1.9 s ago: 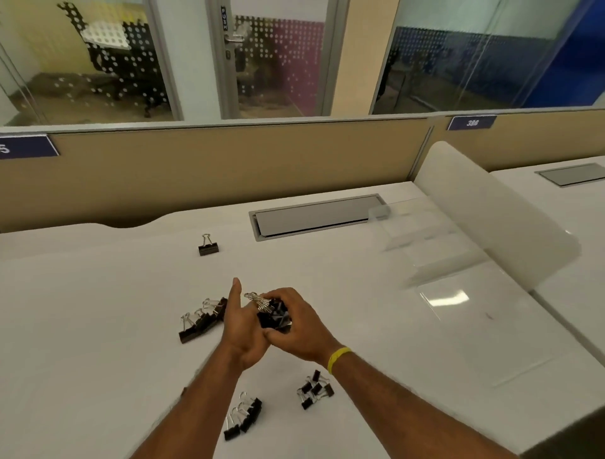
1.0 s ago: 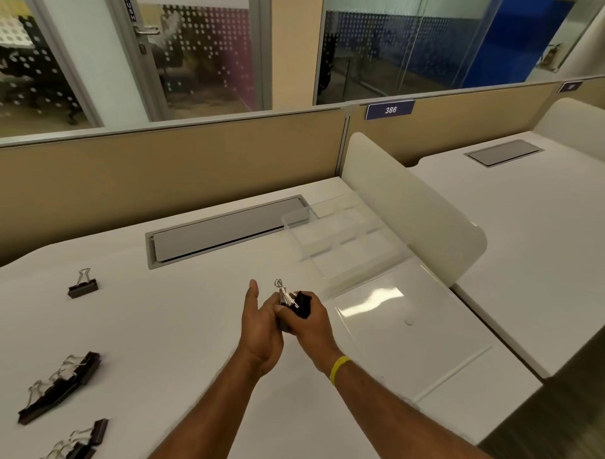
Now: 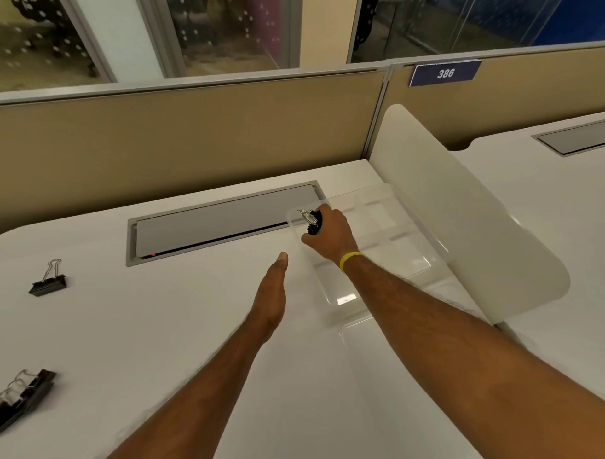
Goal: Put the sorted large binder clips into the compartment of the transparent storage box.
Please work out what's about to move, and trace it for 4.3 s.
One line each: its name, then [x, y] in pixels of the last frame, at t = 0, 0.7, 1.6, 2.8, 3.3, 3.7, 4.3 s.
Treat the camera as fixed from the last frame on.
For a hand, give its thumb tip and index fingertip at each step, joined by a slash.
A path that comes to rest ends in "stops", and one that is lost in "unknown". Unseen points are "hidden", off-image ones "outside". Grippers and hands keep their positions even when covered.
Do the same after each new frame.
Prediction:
bunch of large black binder clips: [313, 221] [316, 242] stops
single large black binder clip: [48, 282] [48, 282] [48, 282] [48, 282] [43, 284] [50, 301] [142, 366]
left hand: [280, 258]/[281, 254] [265, 284]/[255, 271] [126, 422]/[118, 346] outside outside outside [88, 404]/[75, 351]
right hand: [304, 235]/[315, 220] [329, 262]/[336, 238] [178, 389]/[204, 323] [23, 326]/[52, 282] [27, 298]/[42, 282] [40, 311]/[45, 304] [119, 382]/[140, 356]

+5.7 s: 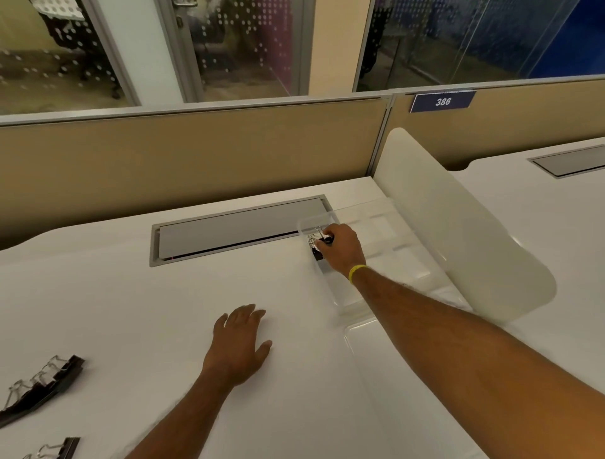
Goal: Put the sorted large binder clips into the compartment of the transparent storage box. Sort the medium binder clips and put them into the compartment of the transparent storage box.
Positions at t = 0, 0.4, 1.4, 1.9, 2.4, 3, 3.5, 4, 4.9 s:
bunch of medium black binder clips: [40, 389] [40, 389] [40, 389] [40, 389] [40, 389] [40, 389] [45, 387] outside outside
left hand: [271, 335]/[263, 304] [275, 330]/[266, 301] [200, 423]/[184, 368] outside/[86, 424] outside/[2, 423] outside outside outside outside
right hand: [316, 242]/[324, 235] [315, 253]/[325, 238] [226, 402]/[246, 347] [151, 454]/[175, 386] [59, 427]/[81, 365] [67, 388]/[59, 365] [74, 380]/[70, 372] outside [31, 413]/[24, 389]

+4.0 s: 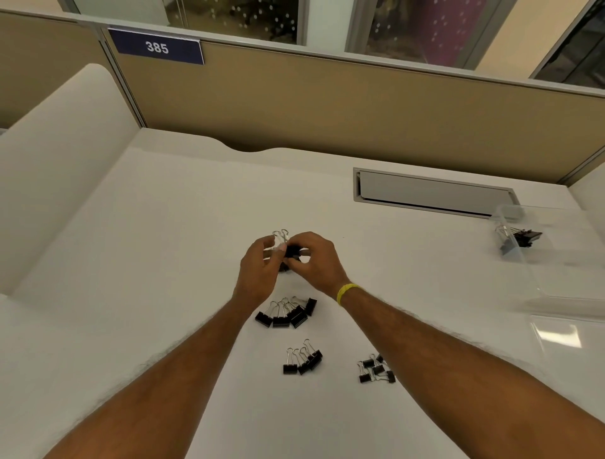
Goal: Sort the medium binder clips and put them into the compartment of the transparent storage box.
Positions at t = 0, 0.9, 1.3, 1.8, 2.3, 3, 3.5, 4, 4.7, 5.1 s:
bunch of medium black binder clips: [286, 252] [248, 271] [252, 270] [261, 267] [253, 274] [244, 278] [285, 275] [369, 279] [529, 308] [580, 271]
left hand: [279, 243]/[278, 241] [250, 261]/[245, 254] [255, 264]/[251, 257] [246, 248]/[267, 252] [252, 258]/[253, 257] [244, 266]/[245, 265] [273, 256]/[288, 260] [351, 256]/[385, 268] [527, 280]/[554, 304] [575, 254]/[553, 252]
right hand: [286, 259]/[285, 246] [290, 272]/[283, 255] [299, 269]/[291, 255] [269, 270]/[257, 254] [276, 270]/[266, 251] [270, 272]/[278, 266] [286, 278]/[287, 271] [360, 281]/[372, 264] [522, 295]/[525, 290] [590, 256]/[582, 261]

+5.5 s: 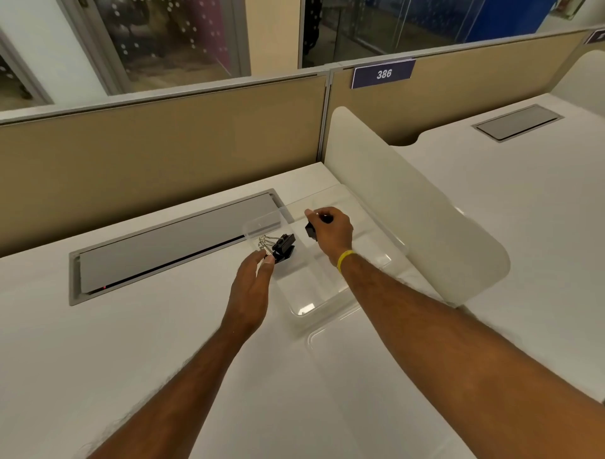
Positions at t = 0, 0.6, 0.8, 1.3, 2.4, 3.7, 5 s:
bunch of medium black binder clips: [318, 224] [308, 235] stops
left hand: [266, 257]/[264, 248] [266, 268]/[257, 257] [268, 280]/[255, 266] [238, 349]/[214, 312] outside outside outside
right hand: [307, 211]/[313, 217] [313, 220]/[317, 209] [314, 234]/[318, 222] [266, 319]/[268, 292] outside outside outside

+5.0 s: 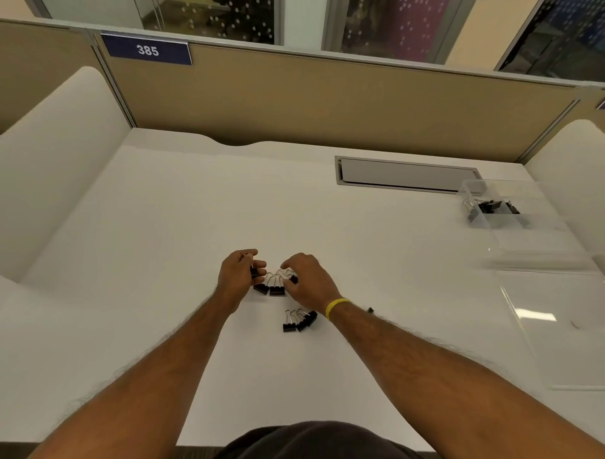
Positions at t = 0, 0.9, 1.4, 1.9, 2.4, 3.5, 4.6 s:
bunch of small black binder clips: [275, 284] [280, 280] [271, 283] [259, 269] [239, 276] [243, 279] [247, 280]
left hand: [247, 259]/[256, 255] [243, 262]/[252, 260] [238, 260]/[246, 259] [242, 252]/[261, 256] [236, 266]/[241, 265] [231, 259]/[246, 263] [234, 265]/[249, 268]
right hand: [285, 279]/[283, 267] [310, 274]/[305, 265] [294, 279]/[292, 273] [259, 270]/[258, 259] [275, 277]/[275, 265] [247, 278]/[242, 271] [255, 282]/[249, 273]

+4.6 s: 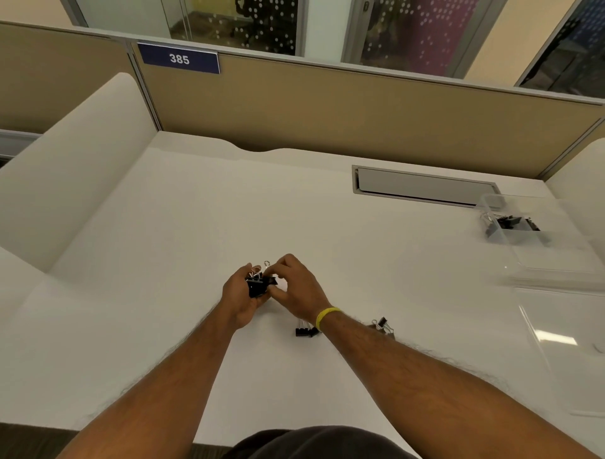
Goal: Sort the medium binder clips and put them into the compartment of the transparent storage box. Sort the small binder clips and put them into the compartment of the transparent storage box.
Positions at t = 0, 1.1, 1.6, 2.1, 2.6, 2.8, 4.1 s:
bunch of small black binder clips: [260, 283] [456, 279] [525, 288] [557, 259] [589, 216] [580, 216] [560, 219]
left hand: [251, 267]/[265, 271] [463, 259]/[487, 277] [553, 272]/[547, 282] [601, 258]/[587, 243] [550, 226]/[537, 218] [543, 225]/[528, 217] [503, 299]/[470, 262]
right hand: [272, 285]/[265, 276] [454, 275]/[451, 271] [528, 279]/[517, 274] [562, 248]/[553, 245] [584, 215]/[585, 213] [582, 211]/[581, 210] [503, 279]/[518, 252]

